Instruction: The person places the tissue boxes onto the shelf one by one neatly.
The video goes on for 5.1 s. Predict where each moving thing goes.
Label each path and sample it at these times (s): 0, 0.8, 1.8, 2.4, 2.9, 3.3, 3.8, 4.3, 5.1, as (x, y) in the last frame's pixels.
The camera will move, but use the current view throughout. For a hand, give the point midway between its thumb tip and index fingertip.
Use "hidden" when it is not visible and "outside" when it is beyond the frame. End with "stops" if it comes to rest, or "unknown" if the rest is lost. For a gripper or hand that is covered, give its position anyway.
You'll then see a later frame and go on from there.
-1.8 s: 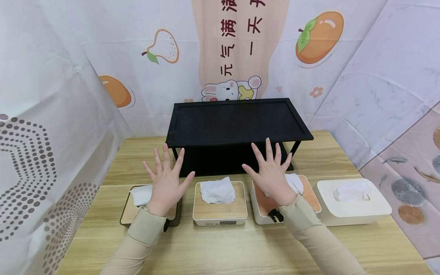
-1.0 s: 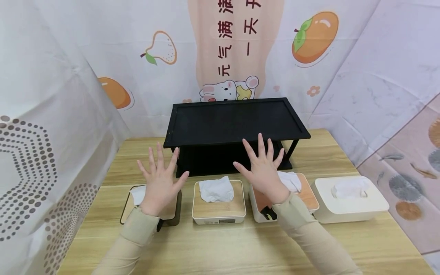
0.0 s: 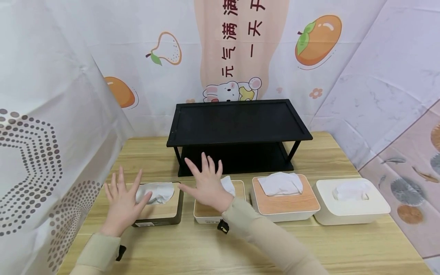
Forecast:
dark tissue box with wooden lid: (156, 204) (155, 204) (156, 203) (150, 190) (147, 180) (152, 170) (169, 150) (190, 136) (202, 135)
left hand: (143, 182) (140, 204) (142, 209) (136, 200) (133, 193) (138, 183) (153, 164) (175, 148) (188, 141)
right hand: (179, 173) (161, 202) (165, 210) (160, 197) (159, 187) (165, 177) (181, 158) (201, 143) (212, 138)

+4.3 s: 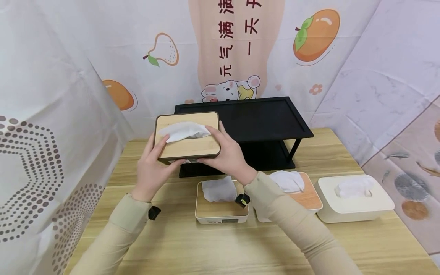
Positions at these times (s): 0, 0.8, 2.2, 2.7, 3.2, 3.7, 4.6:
dark tissue box with wooden lid: (188, 137) (201, 135) (204, 121) (204, 118) stops
left hand: (173, 150) (186, 142) (190, 127) (191, 123) (190, 119) (188, 118) (187, 124)
right hand: (199, 144) (211, 138) (214, 124) (214, 121) (213, 117) (214, 117) (223, 122)

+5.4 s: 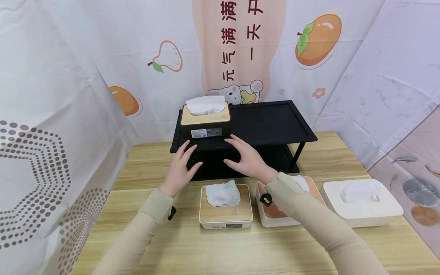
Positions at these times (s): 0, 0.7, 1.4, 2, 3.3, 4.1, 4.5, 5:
white tissue box with bamboo lid: (225, 206) (225, 206) (225, 206) (225, 206) (224, 206) (219, 197) (216, 195) (214, 181)
left hand: (196, 154) (202, 188) (212, 211) (210, 211) (211, 212) (205, 204) (202, 204) (199, 190)
right hand: (223, 151) (223, 178) (222, 197) (226, 206) (230, 208) (226, 201) (223, 198) (223, 185)

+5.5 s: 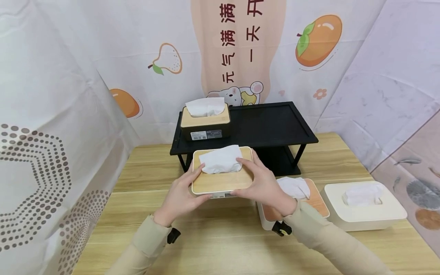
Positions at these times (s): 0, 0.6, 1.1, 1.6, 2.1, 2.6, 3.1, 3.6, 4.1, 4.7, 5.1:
white tissue box with bamboo lid: (223, 172) (245, 156) (255, 153) (260, 147) (261, 142) (261, 134) (262, 128) (263, 122) (263, 117) stops
left hand: (207, 181) (228, 165) (239, 161) (244, 155) (246, 148) (248, 136) (249, 129) (252, 123) (250, 122) (249, 121) (251, 125)
right hand: (233, 176) (255, 162) (265, 159) (270, 153) (271, 147) (272, 134) (274, 127) (275, 125) (275, 121) (276, 121) (279, 123)

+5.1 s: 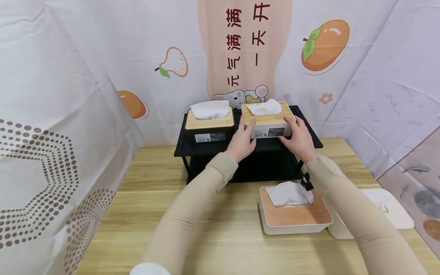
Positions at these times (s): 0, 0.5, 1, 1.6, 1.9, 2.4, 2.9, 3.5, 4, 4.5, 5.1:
left hand: (255, 128) (255, 138) (254, 148) (261, 173) (269, 190) (275, 208) (275, 208) (275, 210) (275, 212) (275, 212) (271, 208)
right hand: (283, 127) (287, 136) (290, 148) (292, 164) (294, 167) (306, 175) (305, 202) (305, 212) (305, 213) (305, 212) (302, 208)

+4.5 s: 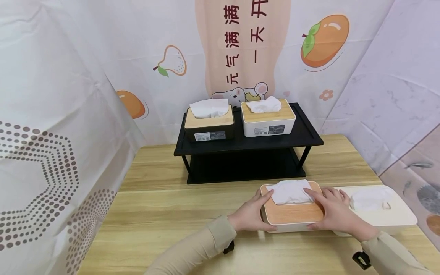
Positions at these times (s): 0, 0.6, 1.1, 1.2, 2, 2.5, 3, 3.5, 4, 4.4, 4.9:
white tissue box with orange wood lid: (293, 205) (290, 201) (275, 194) (270, 194) (236, 191) (220, 190) (215, 184) (214, 181) (213, 178) (213, 173) (215, 169)
left hand: (275, 211) (272, 207) (255, 200) (250, 199) (217, 200) (200, 198) (196, 192) (197, 188) (196, 183) (195, 178) (194, 173)
right hand: (305, 211) (303, 206) (288, 199) (283, 199) (246, 197) (230, 194) (224, 188) (223, 184) (221, 179) (222, 173) (226, 169)

